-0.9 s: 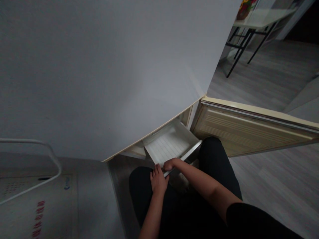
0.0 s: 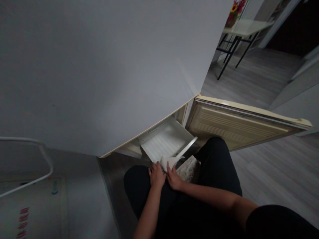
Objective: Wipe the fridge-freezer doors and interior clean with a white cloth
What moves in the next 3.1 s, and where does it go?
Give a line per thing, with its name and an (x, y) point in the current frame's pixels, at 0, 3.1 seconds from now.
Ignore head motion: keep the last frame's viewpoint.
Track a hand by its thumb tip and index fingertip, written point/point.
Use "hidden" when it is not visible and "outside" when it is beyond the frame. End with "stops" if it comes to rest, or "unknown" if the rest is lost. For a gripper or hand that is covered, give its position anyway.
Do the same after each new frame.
white cloth: (168, 162) (161, 142)
translucent plastic freezer drawer: (167, 141) (160, 135)
right hand: (168, 174)/(168, 162) (161, 141)/(158, 140)

